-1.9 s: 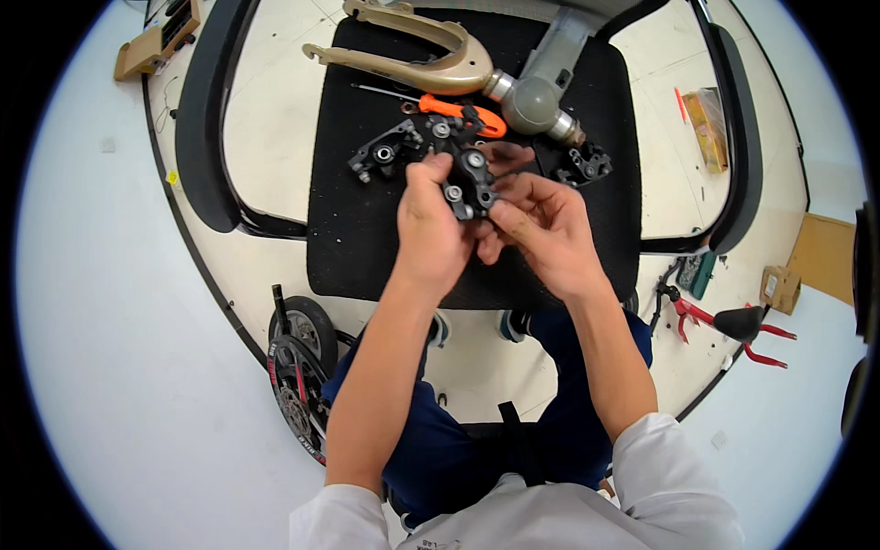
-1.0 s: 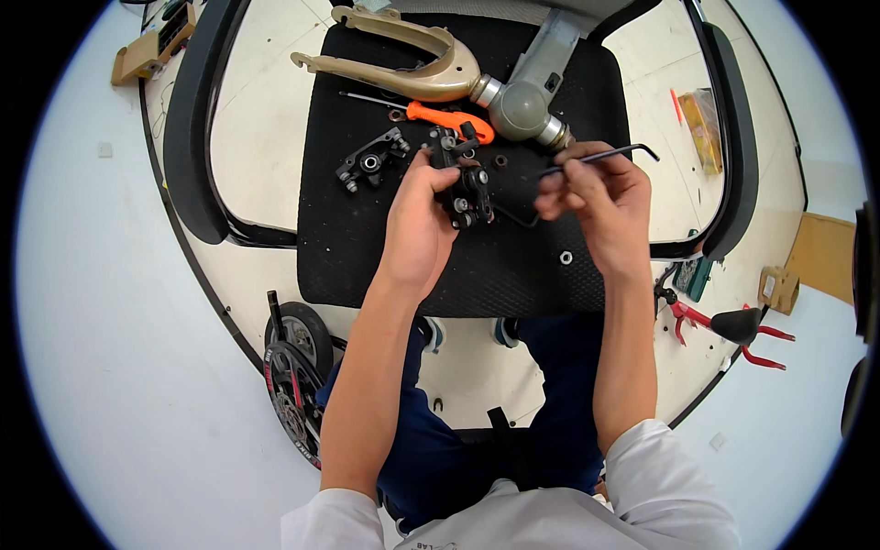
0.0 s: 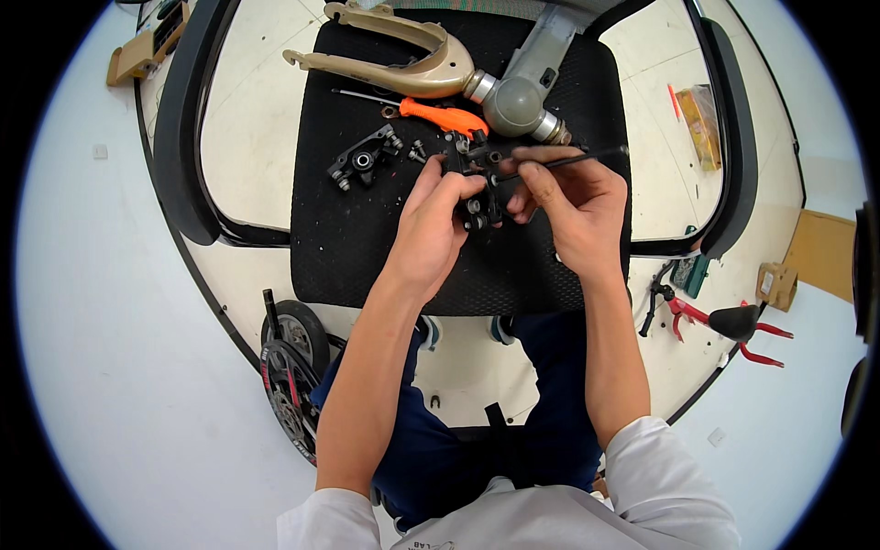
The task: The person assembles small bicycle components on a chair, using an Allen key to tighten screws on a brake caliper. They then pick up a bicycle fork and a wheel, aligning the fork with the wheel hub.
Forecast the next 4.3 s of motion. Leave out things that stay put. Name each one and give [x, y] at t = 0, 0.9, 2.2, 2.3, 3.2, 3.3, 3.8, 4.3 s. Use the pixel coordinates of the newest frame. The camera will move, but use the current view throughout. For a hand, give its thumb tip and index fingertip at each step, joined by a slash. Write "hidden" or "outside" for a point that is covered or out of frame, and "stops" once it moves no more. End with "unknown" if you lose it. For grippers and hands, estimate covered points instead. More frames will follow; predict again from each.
black brake caliper: [476, 186] [467, 212] [502, 217] [504, 217] [394, 193] [405, 208] [404, 229] [416, 236]
large black Allen key: [567, 159] [560, 185] [569, 189] [570, 189] hidden hidden hidden hidden
left hand: [469, 176]/[484, 160] [486, 180]/[501, 189] [490, 169]/[513, 202] [492, 171]/[515, 203] [427, 198]/[409, 198] [429, 219]/[404, 202] [429, 228]/[421, 209] [370, 179]/[338, 153]
right hand: [525, 162]/[521, 157] [630, 180]/[566, 175] [620, 168]/[594, 221] [621, 163]/[595, 217] [532, 142]/[528, 166] [492, 170]/[503, 174] [457, 183]/[460, 173] [432, 159]/[433, 137]

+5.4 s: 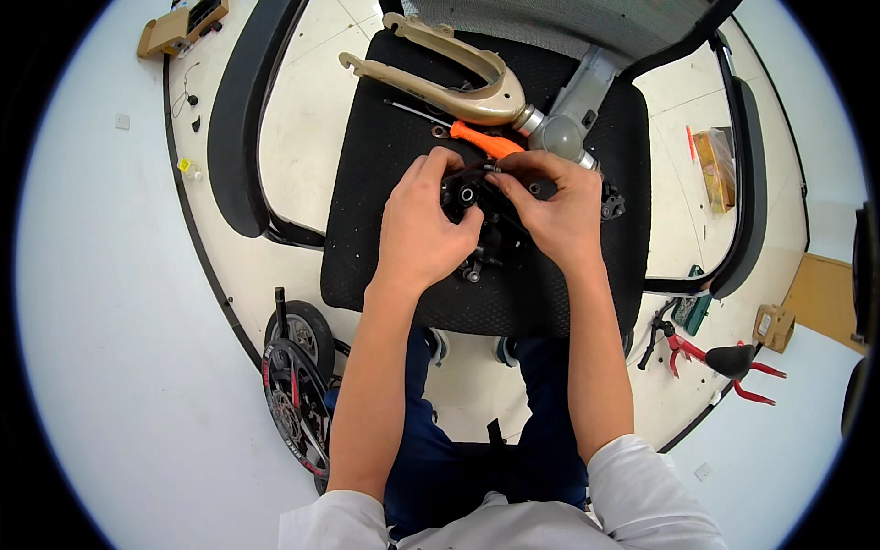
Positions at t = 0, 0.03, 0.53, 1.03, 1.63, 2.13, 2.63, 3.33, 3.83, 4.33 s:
black brake caliper with grey bracket: [465, 191] [464, 191] [471, 193] [458, 190] [416, 172] [420, 187] [443, 219] [457, 222] [435, 201] [433, 205]
left hand: [467, 202]/[456, 173] [467, 203]/[456, 173] [474, 207]/[462, 172] [476, 195]/[456, 170] [439, 171]/[415, 157] [408, 159]/[412, 159] [437, 197]/[431, 192] [453, 198]/[441, 190] [437, 177]/[434, 190] [430, 171]/[436, 187]
right hand: [498, 178]/[509, 164] [497, 177]/[508, 164] [486, 155]/[503, 170] [489, 170]/[504, 174] [524, 169]/[524, 169] [467, 178]/[473, 167] [468, 196]/[465, 178] [467, 184]/[488, 196] [516, 195]/[527, 194] [532, 200]/[531, 196]

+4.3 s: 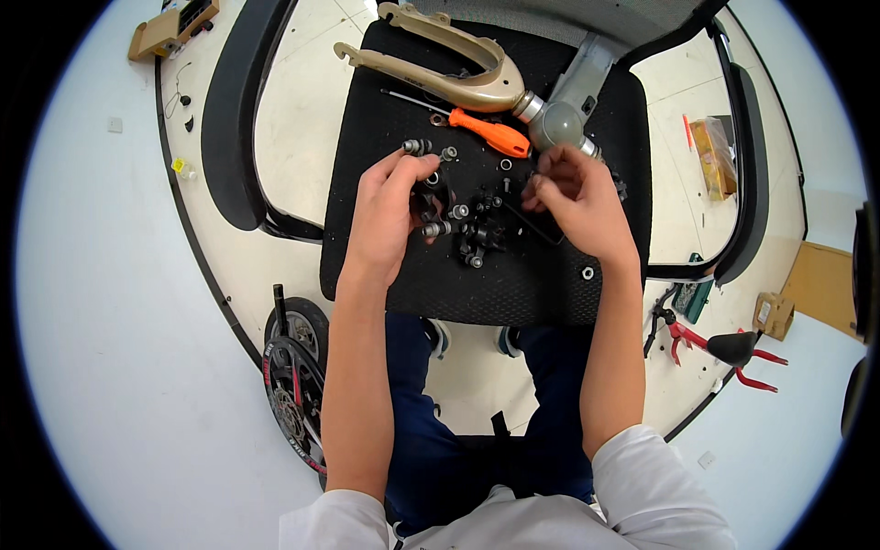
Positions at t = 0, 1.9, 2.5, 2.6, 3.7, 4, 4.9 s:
black brake caliper with grey bracket: [435, 192] [449, 162] [467, 183] [466, 183] [451, 213] [441, 205] [455, 201]
large black Allen key: [539, 179] [546, 195] [510, 181] [509, 179] [554, 237] [525, 172] [510, 136]
left hand: [430, 159]/[436, 175] [470, 165]/[450, 146] [474, 185]/[460, 157] [473, 185]/[459, 157] [480, 210]/[485, 194] [471, 198]/[472, 187] [472, 176]/[476, 170]
right hand: [534, 187]/[533, 183] [548, 204]/[553, 206] [514, 193]/[522, 185] [511, 190]/[520, 181] [511, 190]/[500, 226] [505, 200]/[492, 170] [507, 172]/[512, 162]

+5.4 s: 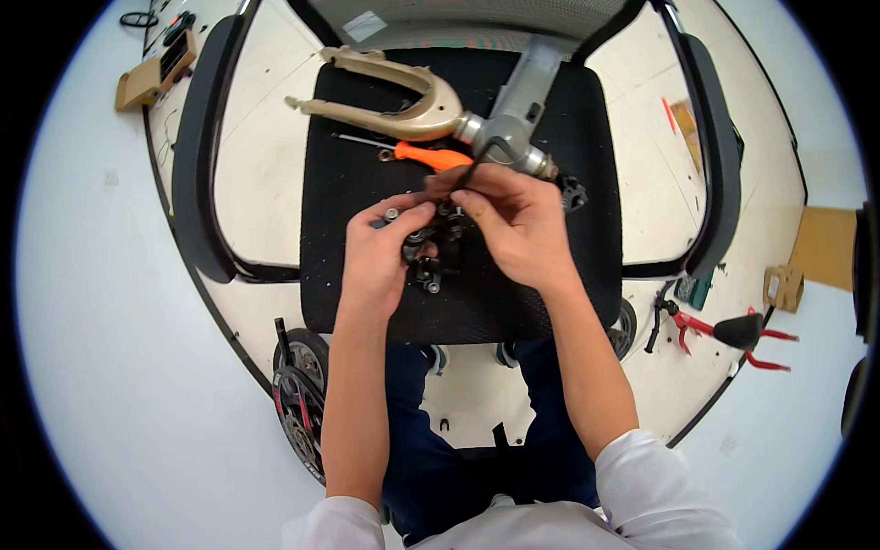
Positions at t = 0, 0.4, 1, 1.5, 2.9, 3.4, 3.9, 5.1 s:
black brake caliper with grey bracket: [419, 234] [419, 228] [426, 222] [427, 220] [424, 219] [425, 215] [427, 216] [427, 195]
large black Allen key: [472, 168] [497, 160] [512, 165] [510, 174] [489, 181] [497, 177] [502, 177] [520, 159]
left hand: [428, 205]/[432, 199] [435, 204]/[442, 197] [438, 197]/[445, 193] [433, 193]/[439, 200] [427, 196]/[436, 207] [425, 191]/[432, 203] [425, 194]/[428, 206] [456, 199]/[444, 194]
right hand: [458, 196]/[446, 176] [456, 192]/[454, 168] [467, 179]/[460, 166] [460, 180]/[468, 174] [468, 191]/[463, 174] [472, 191]/[479, 177] [468, 183]/[476, 176] [522, 162]/[518, 152]

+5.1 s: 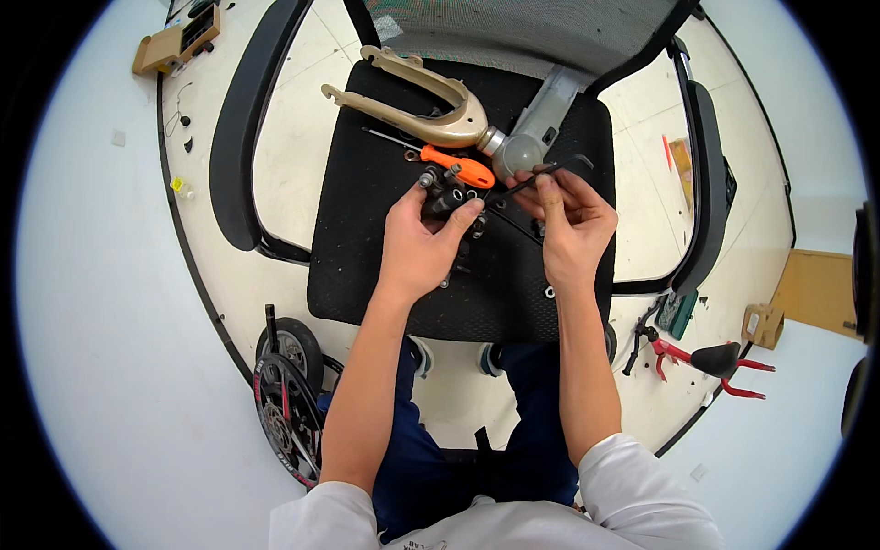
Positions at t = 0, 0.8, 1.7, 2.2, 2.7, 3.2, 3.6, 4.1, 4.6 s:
black brake caliper with grey bracket: [451, 195] [461, 211] [471, 252] [465, 257] [508, 357] outside outside outside outside
large black Allen key: [539, 175] [577, 180] [594, 161] [572, 154] [642, 290] outside outside outside outside
left hand: [478, 202]/[465, 197] [476, 215]/[472, 211] [465, 222]/[484, 234] [461, 226]/[481, 239] [507, 332]/[529, 338] outside outside outside outside
right hand: [541, 177]/[537, 169] [565, 185]/[548, 199] [600, 174]/[589, 195] [568, 170]/[563, 193] [630, 325]/[618, 331] outside outside outside outside

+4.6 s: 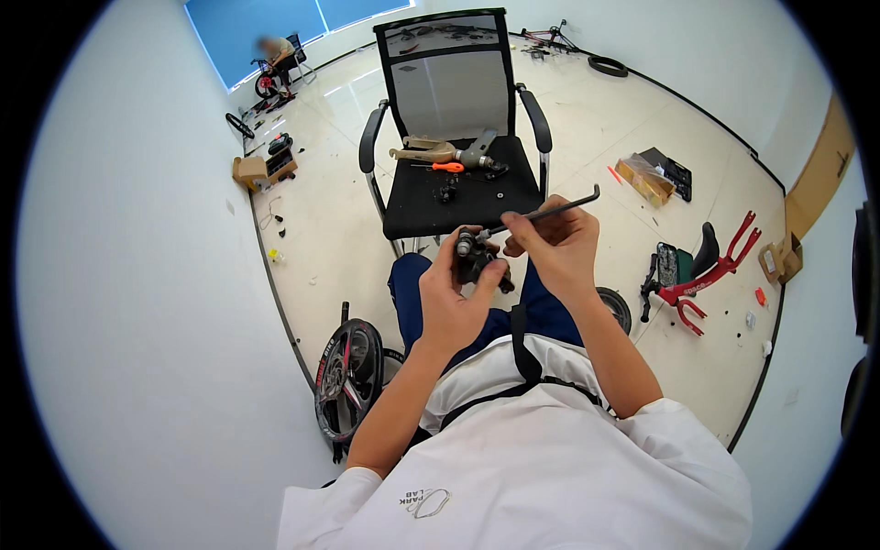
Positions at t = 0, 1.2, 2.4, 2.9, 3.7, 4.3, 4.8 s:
large black Allen key: [550, 213] [536, 186] [525, 194] [530, 192] [534, 196] [533, 192] [515, 193]
left hand: [501, 263]/[479, 233] [492, 257]/[492, 244] [481, 251]/[499, 247] [484, 248]/[493, 234] [493, 252]/[484, 233] [495, 253]/[486, 230] [481, 246]/[489, 231]
right hand: [511, 220]/[517, 224] [503, 217]/[509, 206] [506, 216]/[493, 202] [508, 210]/[495, 192] [508, 209]/[507, 201] [508, 205]/[505, 194] [509, 206]/[503, 194]

